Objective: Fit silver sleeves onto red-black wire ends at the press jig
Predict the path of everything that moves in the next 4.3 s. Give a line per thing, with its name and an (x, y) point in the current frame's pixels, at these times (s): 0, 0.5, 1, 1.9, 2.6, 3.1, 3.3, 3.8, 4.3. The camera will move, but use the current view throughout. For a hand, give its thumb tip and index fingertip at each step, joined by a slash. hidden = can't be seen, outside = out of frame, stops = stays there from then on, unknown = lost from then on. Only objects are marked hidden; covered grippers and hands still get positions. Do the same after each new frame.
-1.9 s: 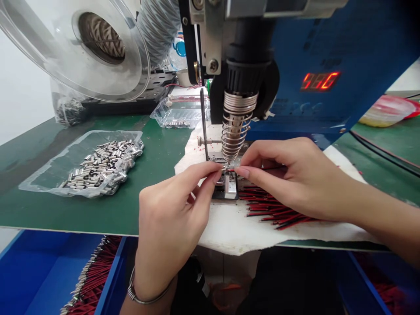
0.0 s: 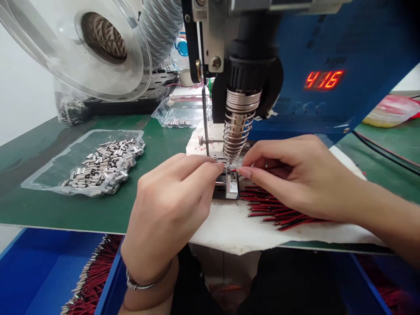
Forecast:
right hand: (239, 170)/(245, 181) (239, 170)/(245, 181) (240, 169)/(244, 180) (238, 168)/(242, 181) (234, 168)/(243, 183) (229, 169)/(243, 183) (225, 169)/(243, 183) (228, 170)/(242, 183) (233, 170)/(242, 183)

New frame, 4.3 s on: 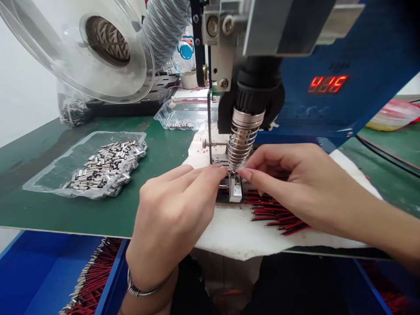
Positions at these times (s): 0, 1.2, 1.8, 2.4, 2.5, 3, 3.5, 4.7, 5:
red-black wire: (238, 172) (239, 173) (239, 172) (251, 177) (252, 176) (252, 174) (250, 173) (246, 174) (246, 174)
left hand: (212, 173)/(227, 177) (213, 173)/(224, 177) (214, 172)/(224, 176) (218, 177)/(228, 177) stops
right hand: (237, 174)/(246, 186) (241, 172)/(246, 187) (239, 173)/(246, 186) (247, 176)/(254, 190) (248, 175)/(253, 189) (247, 175)/(246, 185) (247, 174)/(246, 186) (246, 175)/(239, 181) (248, 174)/(240, 181)

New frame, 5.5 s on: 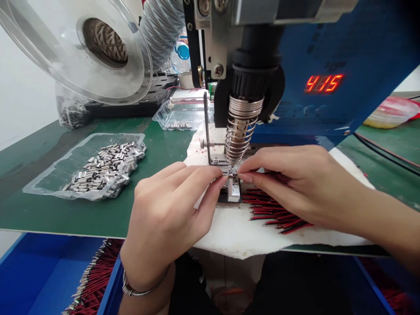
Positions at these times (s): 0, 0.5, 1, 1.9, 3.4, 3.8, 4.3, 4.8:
left hand: (216, 178)/(219, 180) (214, 177)/(215, 180) (214, 181)/(211, 188) (215, 180)/(211, 189) (216, 181)/(211, 189) (214, 183)/(210, 191) stops

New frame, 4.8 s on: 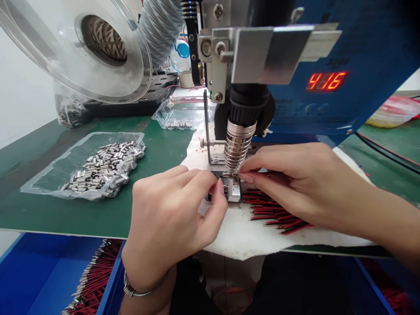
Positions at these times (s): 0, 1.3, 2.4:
left hand: (215, 183)/(212, 193) (213, 182)/(209, 194) (229, 188)/(205, 222)
right hand: (245, 173)/(238, 183) (246, 174)/(240, 184) (256, 167)/(253, 191)

